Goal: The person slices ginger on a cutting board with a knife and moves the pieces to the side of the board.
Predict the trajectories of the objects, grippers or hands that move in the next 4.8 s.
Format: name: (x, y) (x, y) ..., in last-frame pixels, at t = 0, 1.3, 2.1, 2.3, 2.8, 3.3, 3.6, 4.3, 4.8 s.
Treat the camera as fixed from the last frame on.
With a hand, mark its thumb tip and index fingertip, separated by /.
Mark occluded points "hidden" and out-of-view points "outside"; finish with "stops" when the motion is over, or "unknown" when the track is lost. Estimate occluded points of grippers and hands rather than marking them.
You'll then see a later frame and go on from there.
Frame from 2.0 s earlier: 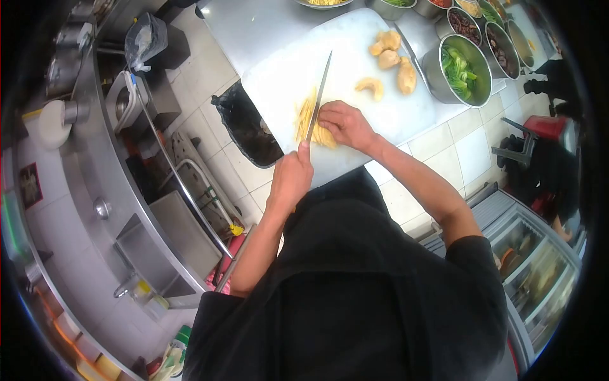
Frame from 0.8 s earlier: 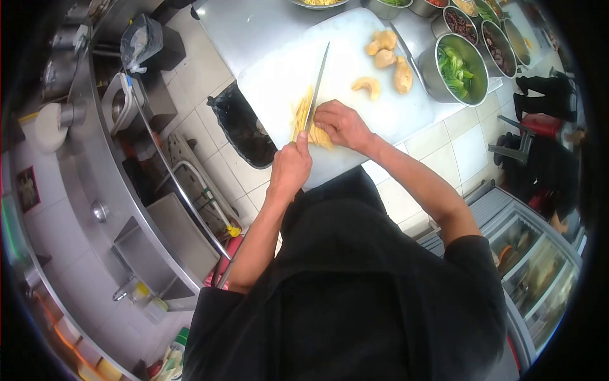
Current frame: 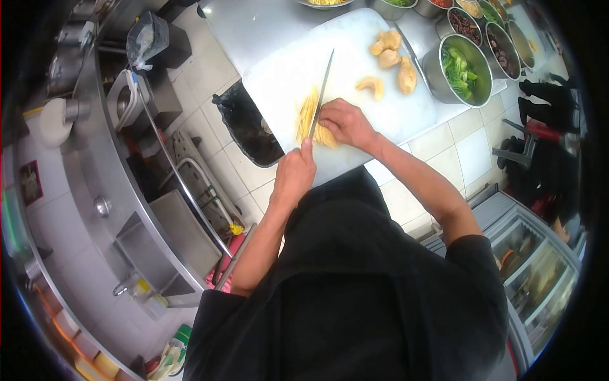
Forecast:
long kitchen knife: (318, 105) (319, 109) (315, 123) (312, 141) (316, 128) (320, 116) (318, 127) (323, 110) (324, 105)
left hand: (305, 139)/(304, 161) (307, 142)/(305, 162) (303, 159)/(300, 181) (300, 180)/(300, 202) unknown

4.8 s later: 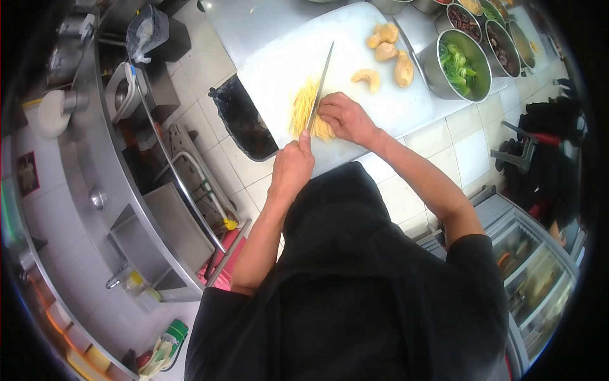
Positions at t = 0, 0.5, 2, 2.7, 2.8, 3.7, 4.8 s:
long kitchen knife: (318, 96) (319, 95) (322, 88) (319, 116) (321, 107) (326, 85) (322, 110)
left hand: (303, 131)/(302, 154) (306, 131)/(304, 155) (310, 120)/(307, 142) (309, 154)/(306, 174) (311, 149)/(307, 167) (315, 120)/(313, 142) (310, 146)/(306, 170)
right hand: (326, 119)/(320, 114) (325, 118)/(321, 113) (327, 114)/(324, 110) (327, 117)/(325, 112) (327, 118)/(325, 113) (344, 105)/(339, 96) (348, 124)/(327, 114)

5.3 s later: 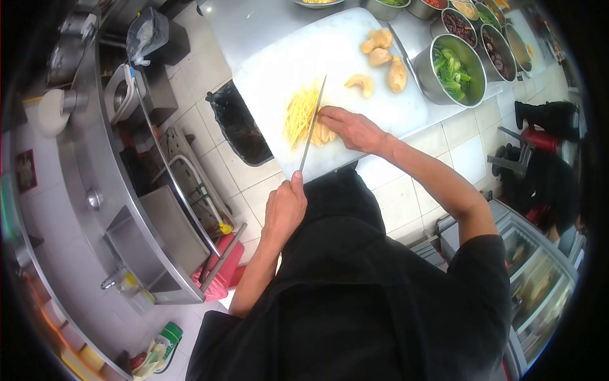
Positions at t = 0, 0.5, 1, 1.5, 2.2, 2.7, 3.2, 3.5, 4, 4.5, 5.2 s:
long kitchen knife: (310, 133) (315, 112) (318, 104) (321, 100) (318, 118) (320, 108) (322, 100) (317, 127) (318, 126) (321, 118) (319, 125)
left hand: (297, 172)/(295, 193) (303, 148)/(299, 169) (305, 138)/(303, 162) (307, 135)/(305, 158) (306, 157)/(302, 177) (307, 144)/(304, 167) (309, 134)/(307, 157) (305, 165)/(303, 187) (306, 164)/(304, 184) (307, 157)/(306, 179) (307, 165)/(305, 186)

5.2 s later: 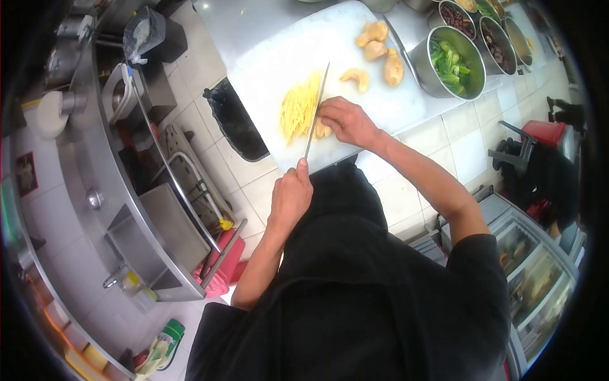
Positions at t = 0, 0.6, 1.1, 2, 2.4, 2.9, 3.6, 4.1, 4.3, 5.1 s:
long kitchen knife: (314, 120) (314, 123) (316, 120) (322, 91) (318, 116) (317, 119) (317, 123) (320, 118) (325, 99) (321, 111)
left hand: (302, 160)/(301, 182) (302, 163)/(301, 184) (304, 158)/(303, 180) (310, 129)/(309, 150) (309, 155)/(306, 172) (305, 159)/(305, 180) (306, 163)/(305, 184) (308, 157)/(306, 177) (315, 139)/(312, 156) (307, 149)/(307, 168)
right hand: (326, 121)/(321, 114) (327, 120)/(320, 114) (327, 120)/(323, 115) (327, 119)/(324, 116) (327, 120)/(324, 116) (326, 121)/(323, 116) (327, 121)/(324, 114) (327, 121)/(326, 115) (328, 120)/(326, 115) (331, 142)/(321, 133)

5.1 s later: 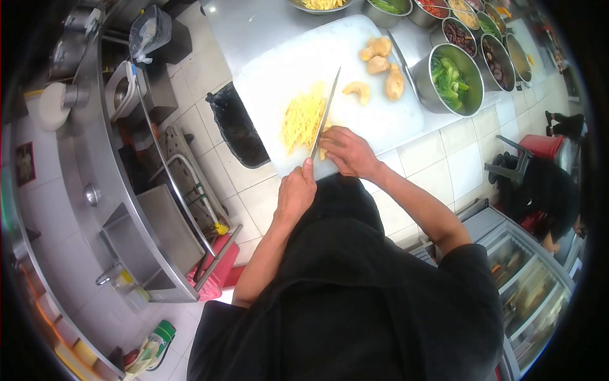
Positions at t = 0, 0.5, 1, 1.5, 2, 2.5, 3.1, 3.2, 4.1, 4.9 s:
long kitchen knife: (323, 123) (322, 123) (323, 122) (323, 122) (328, 103) (330, 100) (332, 96) (328, 109) (332, 103) (336, 93)
left hand: (308, 159)/(307, 177) (308, 159)/(307, 177) (307, 159)/(306, 177) (310, 162)/(307, 180) (312, 136)/(309, 160) (318, 138)/(313, 156) (319, 131)/(315, 153) (316, 145)/(312, 168) (320, 140)/(314, 161) (323, 127)/(320, 147)
right hand: (331, 153)/(322, 144) (324, 153)/(323, 140) (337, 140)/(332, 131) (344, 138)/(326, 128) (340, 133)/(328, 127) (339, 132)/(328, 126) (338, 130)/(331, 125) stops

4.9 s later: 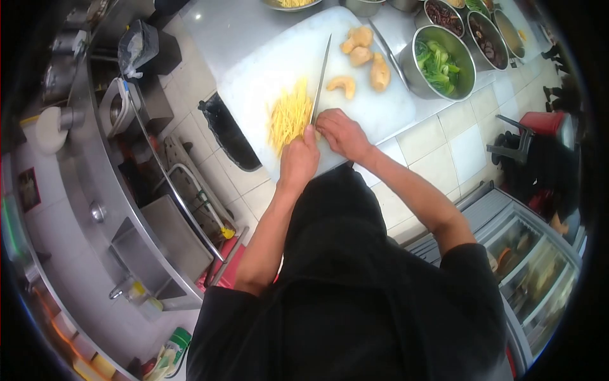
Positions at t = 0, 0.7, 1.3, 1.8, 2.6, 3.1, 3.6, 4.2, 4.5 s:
long kitchen knife: (319, 90) (316, 102) (319, 92) (319, 92) (317, 118) (318, 116) (319, 109) (323, 90) (319, 111)
left hand: (309, 127)/(308, 147) (305, 138)/(305, 161) (309, 133)/(308, 155) (310, 127)/(311, 148) (307, 156)/(308, 176) (309, 155)/(309, 176) (310, 147)/(309, 164) (315, 127)/(315, 148) (310, 149)/(310, 169)

